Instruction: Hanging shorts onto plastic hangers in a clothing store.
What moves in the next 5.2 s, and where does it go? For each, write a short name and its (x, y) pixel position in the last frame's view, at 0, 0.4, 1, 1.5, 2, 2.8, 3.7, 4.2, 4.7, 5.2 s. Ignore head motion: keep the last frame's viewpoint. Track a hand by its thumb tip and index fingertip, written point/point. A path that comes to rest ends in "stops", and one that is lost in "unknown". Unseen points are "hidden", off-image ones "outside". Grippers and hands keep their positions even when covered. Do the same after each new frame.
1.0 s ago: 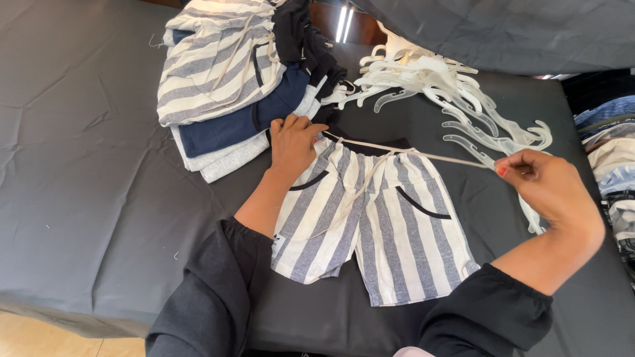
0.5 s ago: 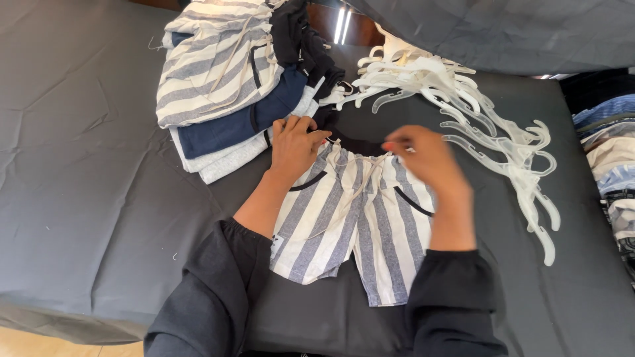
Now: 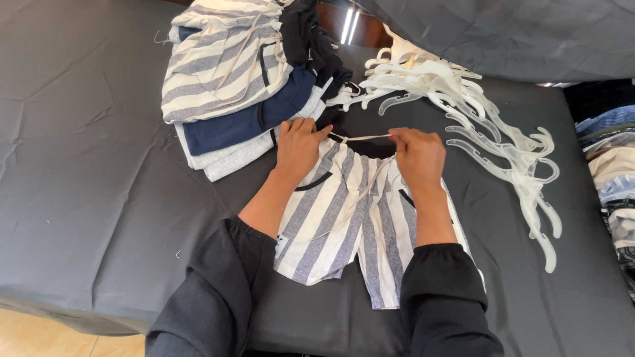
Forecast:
left hand: (318, 133)/(330, 131) (316, 135)/(333, 130) (338, 176)/(347, 178) (361, 184)/(355, 191) (370, 134)/(378, 137) (385, 147)/(381, 172) (379, 153)/(371, 163) (375, 142)/(381, 140) (321, 135)/(316, 136) (345, 152)/(346, 148)
right hand: (396, 136)/(389, 138) (406, 163)/(391, 157) (392, 176)/(387, 171) (378, 173)/(379, 171) (424, 124)/(419, 119) (386, 157)/(385, 140) (393, 128)/(367, 157) (418, 115)/(388, 125) (434, 175)/(426, 176) (391, 157)/(398, 151)

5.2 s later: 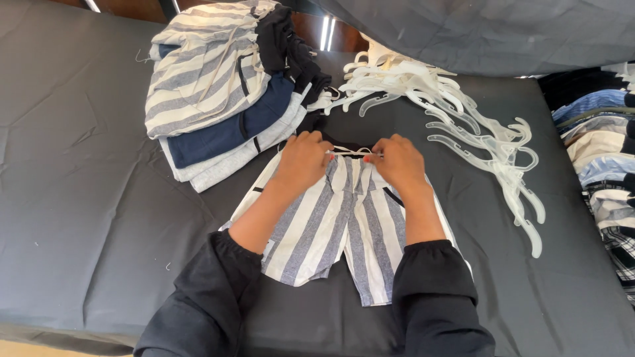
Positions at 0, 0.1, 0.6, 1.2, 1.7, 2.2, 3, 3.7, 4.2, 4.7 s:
left hand: (326, 156)/(327, 151) (326, 159)/(326, 153) (319, 152)/(317, 154) (343, 134)/(338, 142) (348, 135)/(351, 139) (340, 140)/(345, 140) (345, 144)/(343, 140) (345, 152)/(349, 139) (344, 153)/(352, 141) (346, 158)/(344, 169)
right hand: (371, 158)/(377, 151) (371, 164)/(374, 155) (393, 159)/(391, 158) (371, 134)/(371, 141) (356, 138)/(357, 141) (355, 144)/(356, 143) (346, 147)/(349, 144) (352, 148)/(355, 145) (357, 159)/(355, 161) (360, 154)/(356, 158)

